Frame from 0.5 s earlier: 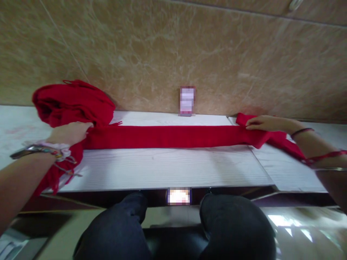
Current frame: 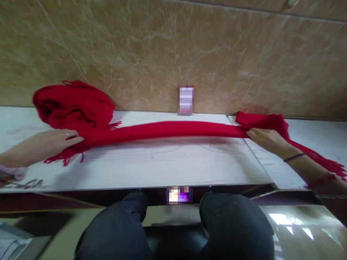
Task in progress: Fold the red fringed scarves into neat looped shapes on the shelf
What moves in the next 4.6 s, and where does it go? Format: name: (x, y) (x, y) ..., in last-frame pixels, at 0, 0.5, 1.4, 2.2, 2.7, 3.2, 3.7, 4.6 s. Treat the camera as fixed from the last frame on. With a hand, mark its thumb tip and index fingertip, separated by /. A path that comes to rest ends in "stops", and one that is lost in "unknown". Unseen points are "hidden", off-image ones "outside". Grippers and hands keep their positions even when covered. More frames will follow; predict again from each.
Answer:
red fringed scarf: (163, 129) (161, 146) (146, 144) (137, 145) (152, 145) stops
right hand: (250, 135)/(247, 137) (251, 148)/(240, 142) (224, 143)/(218, 136) (196, 142)/(191, 135) (192, 139)/(187, 129) (149, 158)/(141, 151) (151, 157)/(142, 151) (144, 154)/(139, 154)

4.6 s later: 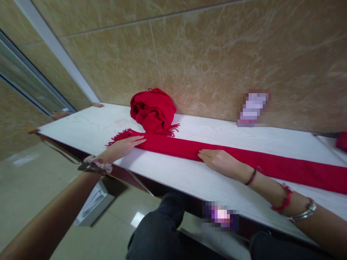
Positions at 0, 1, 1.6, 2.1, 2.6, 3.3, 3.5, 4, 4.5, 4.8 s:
red fringed scarf: (211, 152) (211, 152) (209, 152) (200, 149) (192, 146) (197, 148) (198, 149) (194, 148) (196, 149) (197, 149)
left hand: (131, 145)/(141, 143) (121, 144)/(135, 143) (177, 154)/(185, 146) (226, 153)/(229, 144) (209, 150)/(215, 146) (246, 160)/(247, 151) (244, 160)/(245, 150) (225, 151)/(225, 143) (236, 154)/(234, 142) (240, 160)/(240, 148)
right hand: (205, 159)/(197, 157) (206, 164)/(197, 160) (223, 173)/(212, 161) (265, 164)/(255, 152) outside (260, 160)/(254, 147) (263, 159)/(256, 149) (315, 164)/(303, 155) (275, 155)/(267, 142) (267, 164)/(257, 153)

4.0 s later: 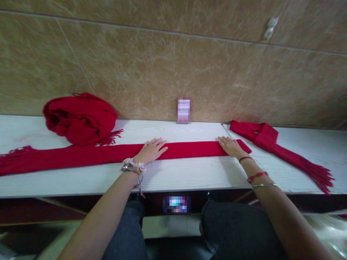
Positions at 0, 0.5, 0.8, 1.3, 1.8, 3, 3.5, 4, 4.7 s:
left hand: (165, 149)/(166, 142) (172, 149)/(171, 139) (176, 153)/(177, 144) (175, 151)/(176, 144) (175, 152)/(177, 144) (173, 152)/(176, 145) (173, 153)/(176, 146) (182, 160)/(187, 153) (185, 141)/(187, 137)
right hand: (220, 144)/(216, 140) (196, 143)/(193, 135) (194, 151)/(189, 144) unknown

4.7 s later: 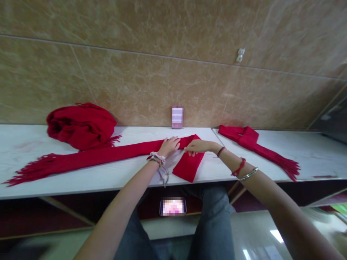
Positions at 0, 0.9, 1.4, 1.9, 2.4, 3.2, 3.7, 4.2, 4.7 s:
red fringed scarf: (136, 149) (136, 150) (137, 149) (138, 150) (139, 149) (146, 148) (153, 145) (182, 152) (179, 154)
left hand: (179, 143)/(181, 140) (172, 148)/(174, 142) (173, 147)/(176, 142) (183, 144)/(186, 144) (179, 142)/(181, 138) (104, 153)/(103, 150) (117, 120)/(119, 120) (178, 141)/(183, 139) (183, 154)/(184, 148)
right hand: (186, 149)/(187, 155) (188, 152)/(187, 151) (186, 150)/(182, 147) (196, 136)/(194, 134) (190, 145)/(189, 139) (180, 158)/(174, 153) (180, 158)/(173, 151) (198, 139)/(194, 137) (192, 148)/(191, 149)

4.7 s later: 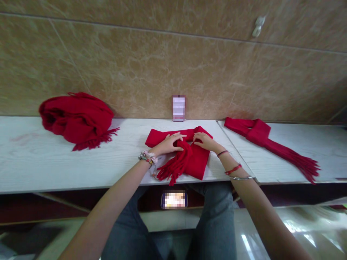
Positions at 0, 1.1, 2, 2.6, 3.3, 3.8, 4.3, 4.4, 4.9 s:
red fringed scarf: (180, 149) (178, 145) (178, 138) (178, 142) (179, 143) (188, 147) (190, 147) (191, 148) (188, 143)
left hand: (184, 150)/(185, 143) (169, 135)/(167, 136) (179, 125)/(179, 121) (179, 128)/(177, 130) (180, 135)/(180, 127) (181, 137)/(184, 130) (159, 137)/(154, 133) (158, 137)/(155, 130) (177, 145)/(178, 133)
right hand: (194, 143)/(193, 143) (194, 146)/(189, 143) (196, 135)/(195, 135) (186, 130)/(185, 130) (192, 144)/(192, 144) (219, 146)/(225, 147) unknown

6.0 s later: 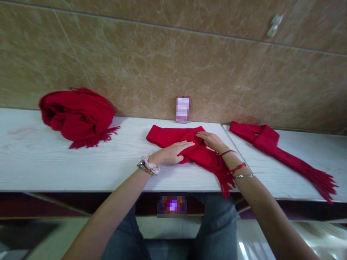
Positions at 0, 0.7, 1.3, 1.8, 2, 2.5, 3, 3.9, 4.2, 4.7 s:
left hand: (180, 157)/(195, 145) (188, 164)/(193, 147) (193, 163)/(194, 148) (187, 159)/(192, 150) (188, 159)/(192, 150) (185, 154)/(189, 151) (189, 162)/(190, 158) (188, 162)/(193, 150) (187, 163)/(192, 152) (183, 157)/(188, 149)
right hand: (205, 139)/(195, 136) (207, 142)/(194, 137) (208, 144)/(194, 139) (208, 145)/(194, 140) (208, 145)/(195, 141) (208, 144)/(195, 141) (210, 145)/(198, 144) (196, 145)/(190, 138) (198, 144)/(193, 138) (196, 145)/(191, 139)

